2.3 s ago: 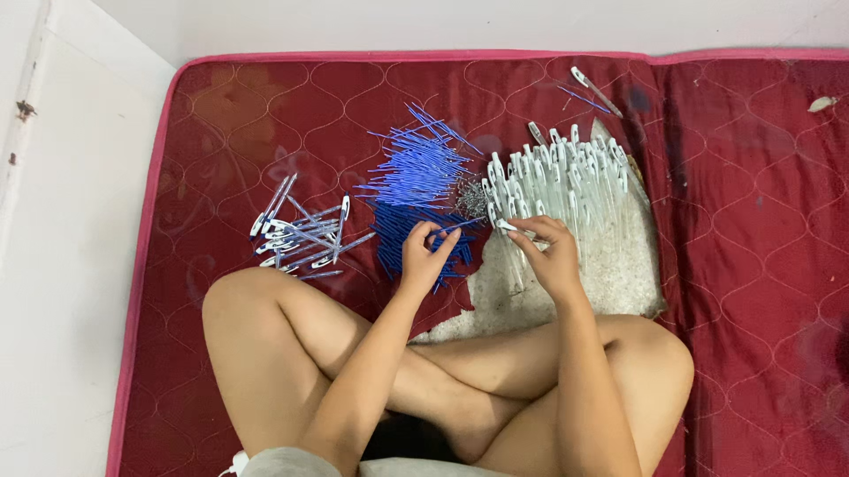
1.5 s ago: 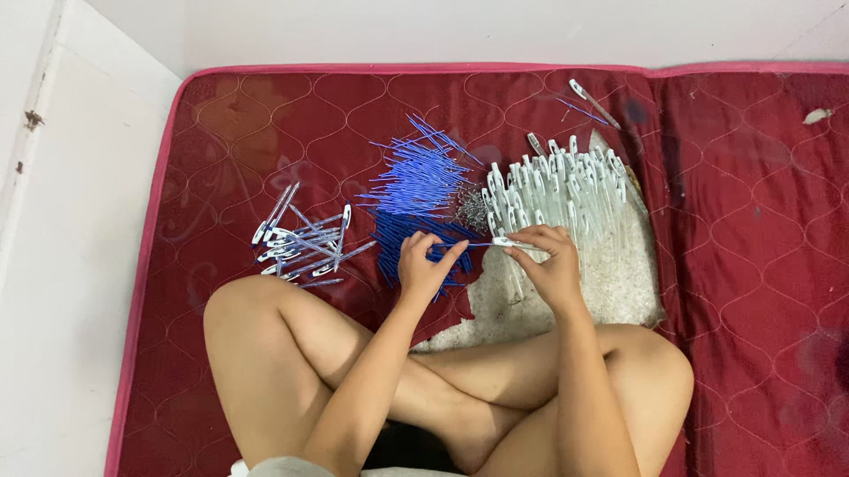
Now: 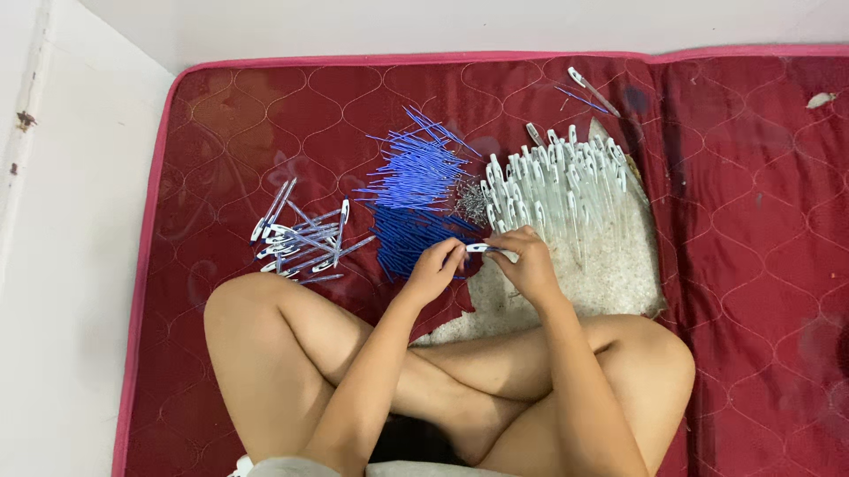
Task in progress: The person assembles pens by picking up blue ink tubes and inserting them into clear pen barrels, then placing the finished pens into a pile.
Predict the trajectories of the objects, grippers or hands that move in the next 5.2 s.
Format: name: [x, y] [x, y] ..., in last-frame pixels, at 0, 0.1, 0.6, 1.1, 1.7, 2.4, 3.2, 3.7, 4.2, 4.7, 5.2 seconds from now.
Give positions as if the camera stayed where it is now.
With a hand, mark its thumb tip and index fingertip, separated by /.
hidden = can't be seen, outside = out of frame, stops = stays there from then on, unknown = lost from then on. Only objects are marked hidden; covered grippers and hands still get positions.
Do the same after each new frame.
clear pen barrel with white clip: [492, 249] [493, 251] [488, 256] [486, 257] [481, 256] [281, 231] [354, 184] stops
clear pen barrel with white clip: hidden hidden hidden hidden hidden [549, 229] [548, 218] [513, 235] [504, 236] [507, 235] [512, 231]
left hand: [465, 247]/[471, 257] [464, 249]/[468, 261] [462, 245]/[457, 274] [462, 243]/[455, 274] [476, 251]/[471, 250] [290, 241]/[276, 236] [462, 217]/[453, 212] [457, 202]/[457, 197] [474, 227]/[476, 225] [454, 200]/[448, 204] [423, 203]/[420, 202]
right hand: [488, 253]/[483, 244] [487, 256]/[482, 247] [480, 261]/[477, 252] [479, 262]/[476, 255] [479, 264]/[476, 249] [541, 235]/[553, 230] [542, 223]/[547, 219] [512, 232]/[510, 228] [494, 236]/[495, 234] [493, 238]/[496, 228] [496, 236]/[501, 224]

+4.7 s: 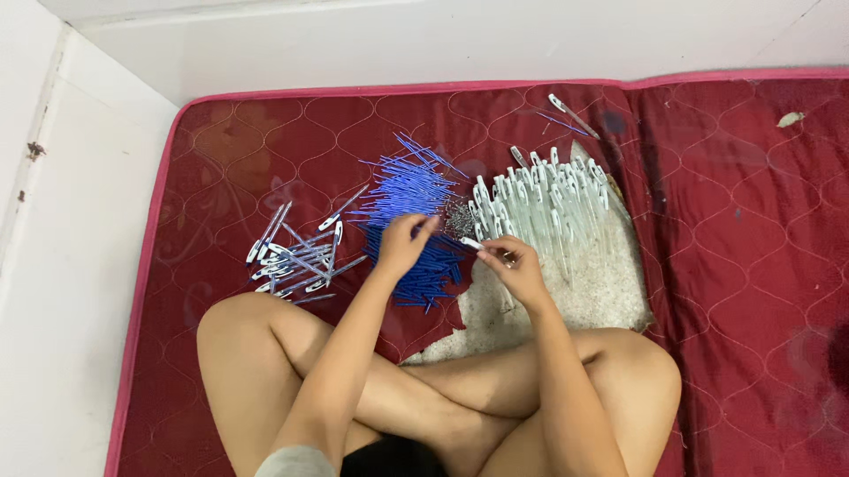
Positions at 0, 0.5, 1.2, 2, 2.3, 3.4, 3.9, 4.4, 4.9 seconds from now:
clear pen barrel with white clip: [488, 252] [494, 248] [492, 252] [492, 258] [545, 234] [541, 238] [519, 243] [498, 248] [501, 250]
blue ink tube: hidden hidden [418, 233] [460, 262] [497, 243] [494, 251] [483, 251] [450, 243] [454, 247]
dark blue pen plunger: hidden hidden hidden [459, 269] [457, 266] [458, 266] [461, 262] [425, 250] [427, 254]
left hand: [437, 220]/[433, 223] [410, 223]/[408, 223] [418, 243]/[418, 234] [462, 277]/[458, 273] [456, 269]/[457, 265] [456, 270]/[457, 263] [460, 266]/[464, 261] [446, 245]/[437, 252] [448, 251]/[436, 254]
right hand: [475, 255]/[477, 245] [478, 253]/[482, 241] [476, 254]/[481, 243] [462, 258]/[470, 259] [529, 228]/[530, 231] [523, 227]/[527, 233] [499, 234]/[507, 237] [492, 241]/[487, 238] [487, 248]/[489, 239]

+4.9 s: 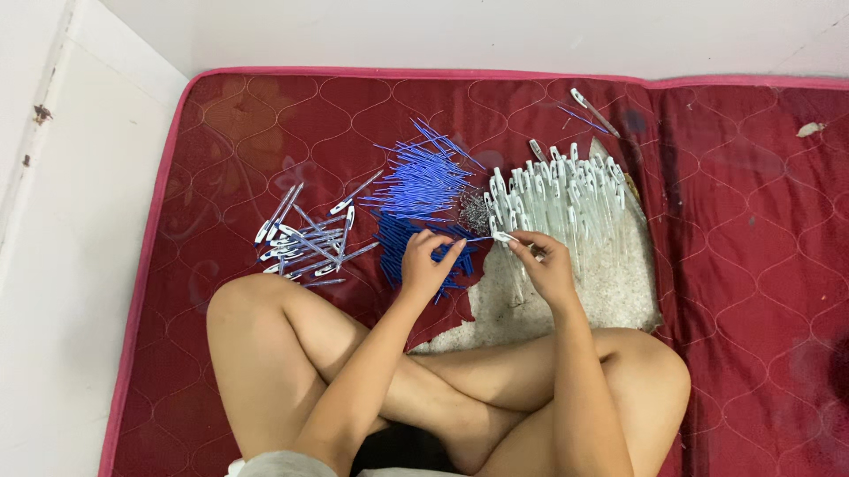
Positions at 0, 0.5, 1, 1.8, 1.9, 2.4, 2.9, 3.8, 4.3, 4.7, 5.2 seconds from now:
clear pen barrel with white clip: [519, 245] [522, 242] [519, 244] [501, 255] [503, 262] [486, 319] [480, 320] [478, 321] [419, 252] [309, 218] hidden
blue ink tube: [471, 240] [468, 239] [472, 242] [494, 255] [498, 261] [481, 318] [480, 320] [478, 321] [419, 252] [309, 218] hidden
dark blue pen plunger: [443, 245] [441, 245] [443, 247] [469, 256] [471, 262] [449, 316] hidden hidden hidden hidden hidden
left hand: [465, 244]/[452, 246] [463, 242]/[451, 243] [464, 245]/[453, 245] [462, 261]/[479, 237] [466, 263]/[478, 231] [440, 323]/[457, 314] [455, 326]/[448, 318] [456, 306]/[441, 334] [385, 255]/[389, 259] [287, 223]/[282, 224] [441, 218]/[441, 213]
right hand: [505, 243]/[507, 234] [511, 241]/[514, 233] [509, 247]/[511, 238] [495, 259]/[494, 252] [495, 265]/[497, 259] [482, 322]/[479, 312] [472, 324]/[471, 314] [473, 321]/[470, 313] [492, 301]/[497, 274] [509, 261]/[524, 249] [516, 255]/[530, 254]

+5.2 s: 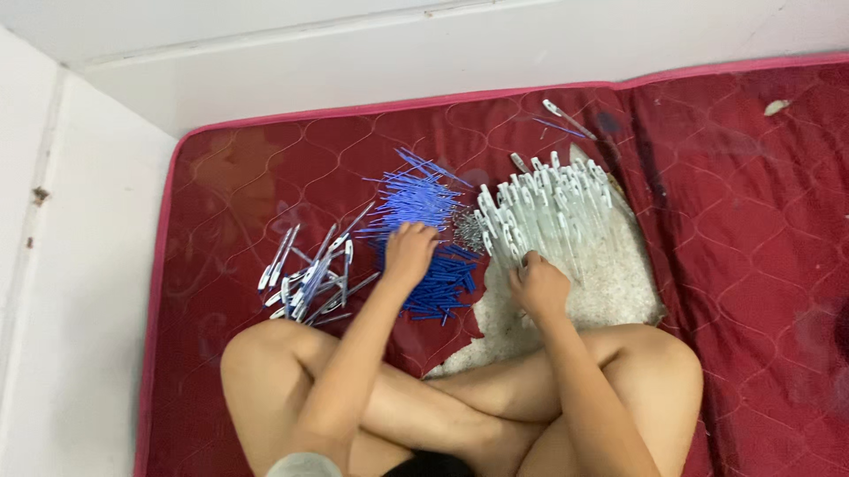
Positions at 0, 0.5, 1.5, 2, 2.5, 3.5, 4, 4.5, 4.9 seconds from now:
clear pen barrel with white clip: [519, 261] [522, 257] [506, 270] [501, 271] [509, 263] [523, 255] [532, 276] [523, 322] [507, 330]
blue ink tube: hidden hidden hidden hidden [439, 245] [448, 252] [477, 271] [470, 321] [480, 322]
dark blue pen plunger: hidden hidden hidden hidden hidden hidden [496, 276] [485, 325] [474, 331]
left hand: [437, 243]/[436, 238] [463, 258]/[460, 252] [464, 242]/[464, 241] [478, 270]/[478, 267] [438, 245]/[432, 243] [463, 259]/[458, 254] [485, 289]/[483, 283] [475, 334]/[473, 320] [475, 343]/[472, 327]
right hand: [513, 270]/[526, 267] [514, 266]/[521, 259] [500, 274]/[500, 264] [494, 276]/[490, 267] [500, 263]/[500, 255] [520, 252]/[517, 248] [497, 281]/[504, 273] [482, 331]/[491, 305] [467, 328]/[473, 319]

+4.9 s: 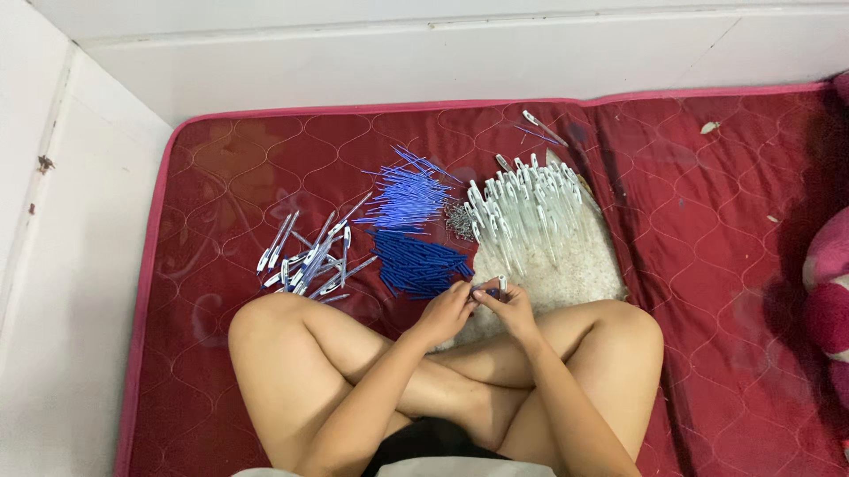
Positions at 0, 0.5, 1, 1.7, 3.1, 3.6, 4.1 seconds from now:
clear pen barrel with white clip: [504, 291] [542, 277] [547, 276] [530, 276] [513, 294] [509, 294] [499, 288]
blue ink tube: [480, 286] [505, 278] [506, 277] [498, 280] [469, 279] [475, 282] [497, 287]
dark blue pen plunger: [475, 294] [477, 286] [477, 285] [478, 286] [443, 278] [457, 280] [471, 285]
left hand: [476, 305]/[472, 292] [471, 296]/[473, 279] [471, 293]/[476, 284] [470, 291]/[473, 286] [466, 282]/[438, 282] [455, 278]/[459, 280] [471, 284]/[478, 277]
right hand: [470, 291]/[474, 284] [537, 265]/[538, 269] [541, 264]/[541, 268] [519, 268]/[520, 267] [496, 291]/[494, 277] stops

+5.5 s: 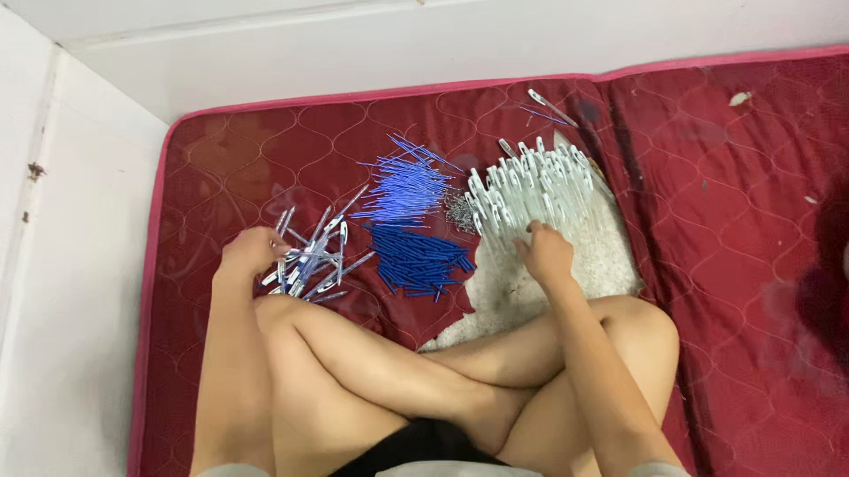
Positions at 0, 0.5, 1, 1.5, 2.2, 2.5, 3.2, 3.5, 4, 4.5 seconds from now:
clear pen barrel with white clip: hidden [519, 223] [533, 204] [531, 203] [531, 207] [529, 208] [526, 211] [528, 210] [531, 208] [471, 259]
blue ink tube: hidden hidden hidden hidden hidden hidden hidden [417, 216] [424, 213] [443, 258]
left hand: [288, 249]/[287, 247] [385, 224]/[378, 217] [455, 221]/[452, 217] [454, 208]/[451, 203] [415, 219]/[414, 217] [414, 215]/[414, 212] [416, 207]/[414, 204] [421, 216]/[419, 212] [429, 215]/[427, 210] [449, 263]/[450, 254]
right hand: [516, 242]/[530, 232] [515, 235]/[523, 230] [529, 215]/[531, 213] [526, 215]/[529, 212] [526, 216]/[528, 221] [523, 216]/[526, 221] [519, 218]/[522, 222] [519, 219]/[523, 223] [525, 214]/[528, 217] [447, 263]/[453, 257]

